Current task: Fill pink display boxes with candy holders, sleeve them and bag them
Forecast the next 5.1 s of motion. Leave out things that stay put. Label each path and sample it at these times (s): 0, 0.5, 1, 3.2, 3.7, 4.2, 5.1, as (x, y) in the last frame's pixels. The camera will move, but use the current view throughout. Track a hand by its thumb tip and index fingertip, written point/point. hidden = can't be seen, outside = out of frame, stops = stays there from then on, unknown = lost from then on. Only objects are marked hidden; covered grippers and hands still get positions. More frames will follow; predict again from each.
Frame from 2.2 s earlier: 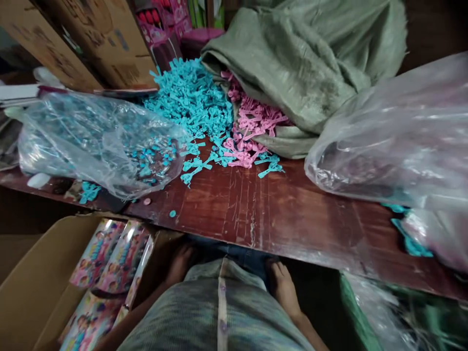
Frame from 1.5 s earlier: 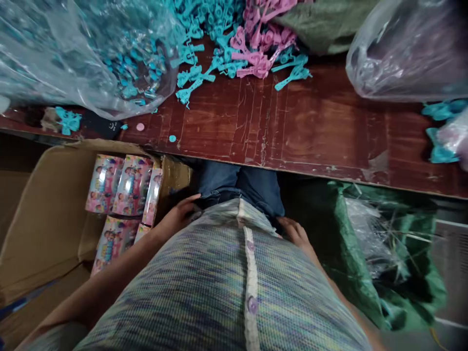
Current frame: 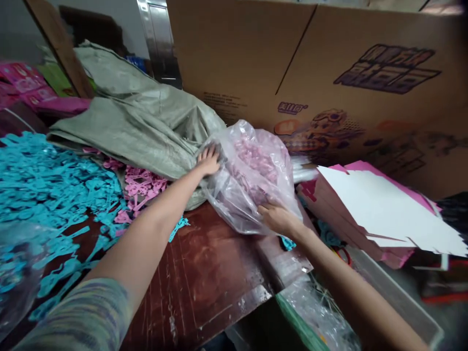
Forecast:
clear plastic bag of pink candies: (250, 175) (244, 173) (246, 175) (210, 219) stops
printed pink and white display box: hidden hidden hidden hidden (6, 292) (129, 256) (168, 300)
left hand: (220, 158)/(219, 148) (210, 208)/(211, 199) (226, 177)/(233, 170) unknown
right hand: (263, 219)/(259, 219) (266, 131)/(264, 138) (253, 172)/(263, 157) (153, 236)/(151, 228) (46, 229)/(81, 219) (200, 195)/(227, 156) (162, 288)/(170, 279)

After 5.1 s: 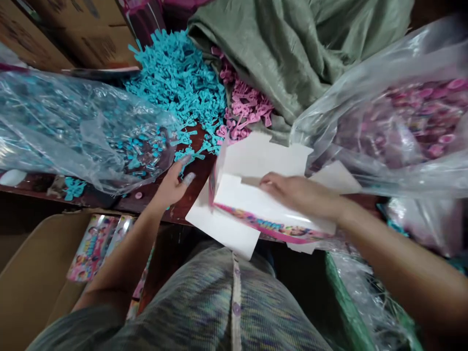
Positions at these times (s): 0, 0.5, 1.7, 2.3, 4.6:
printed pink and white display box: (263, 195) (261, 195) (245, 214) (252, 210) (278, 188)
left hand: (194, 174)/(195, 156) (227, 180)/(229, 152) (233, 203)/(229, 199) (239, 211)/(231, 200) (249, 199)/(255, 189)
right hand: (265, 184)/(264, 184) (361, 182)/(388, 150) (260, 191)/(266, 189) (250, 191)/(262, 182) (262, 204)/(262, 197)

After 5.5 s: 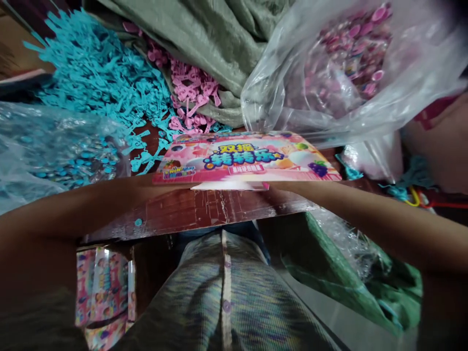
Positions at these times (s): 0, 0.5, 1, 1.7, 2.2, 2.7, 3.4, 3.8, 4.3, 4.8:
printed pink and white display box: hidden hidden (233, 115) (226, 113) (221, 103) stops
pink cardboard insert: hidden hidden hidden hidden outside hidden (231, 209) (223, 206) (215, 202) (216, 211)

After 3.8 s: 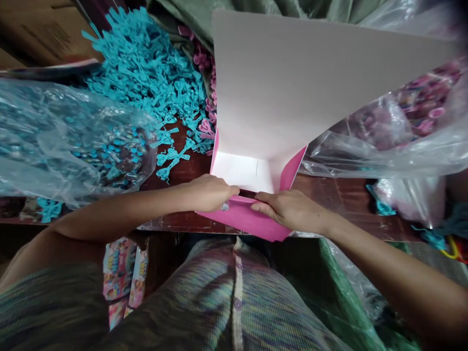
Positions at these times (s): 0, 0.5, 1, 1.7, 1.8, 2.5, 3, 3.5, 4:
pink cardboard insert: (245, 216) (236, 210) (237, 221) (238, 196) (237, 195) (250, 201) (259, 210) (264, 212) (267, 208)
left hand: (226, 204)/(229, 198) (225, 197)/(220, 197) (227, 204)/(221, 201) (225, 169)/(218, 159) (230, 167)/(225, 154) (235, 166)/(239, 163) (265, 183)/(268, 190) (264, 186)/(260, 192) (264, 193)/(258, 191)
right hand: (251, 206)/(258, 208) (248, 195)/(258, 205) (247, 204)/(253, 206) (260, 170)/(258, 157) (261, 166)/(259, 150) (277, 169)/(276, 169) (271, 181)/(266, 175) (271, 170)/(272, 185) (264, 174)/(263, 181)

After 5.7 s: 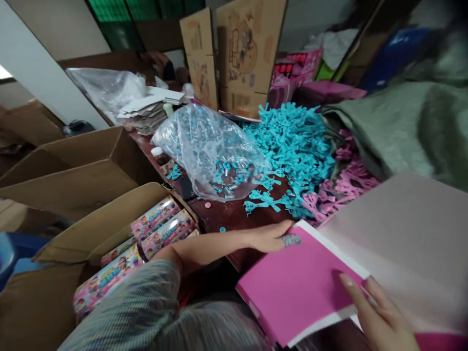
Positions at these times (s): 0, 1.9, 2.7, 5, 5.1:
pink cardboard insert: (300, 288) (310, 291) (319, 289) (395, 302) (392, 304)
left hand: (311, 246)/(303, 241) (326, 268)/(322, 293) (329, 276)/(324, 293) (359, 255)/(348, 214) (355, 251)/(344, 216)

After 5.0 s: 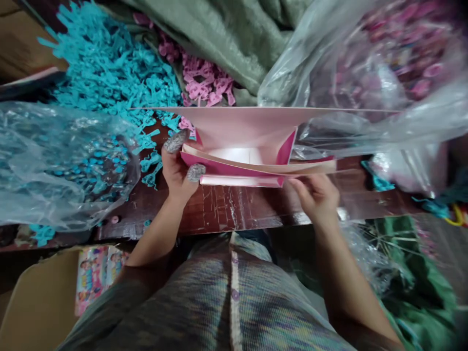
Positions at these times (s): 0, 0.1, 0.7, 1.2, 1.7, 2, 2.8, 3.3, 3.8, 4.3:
printed pink and white display box: (245, 137) (245, 137) (245, 137) (245, 137) (245, 137) (245, 137) (245, 137) (231, 144) (235, 151) (241, 155)
pink cardboard insert: (249, 171) (251, 172) (282, 183) (257, 183) (249, 187) (241, 188) (253, 174) (236, 176) (242, 177) (243, 180)
left hand: (202, 170)/(185, 136) (203, 166)/(190, 137) (194, 181)/(207, 152) (208, 190)/(201, 174) (197, 193)/(188, 179) (195, 198)/(181, 182) (245, 179)/(229, 143) (169, 167)/(180, 142) (175, 161)/(192, 146) (180, 160)/(192, 150)
right hand: (291, 181)/(291, 181) (289, 181)/(288, 183) (302, 185)/(312, 173) (296, 188)/(296, 180) (294, 187)/(294, 172) (281, 189)/(281, 181) (294, 189)/(312, 173) (268, 160)/(268, 148) (269, 163)/(266, 143) (297, 160)/(289, 150)

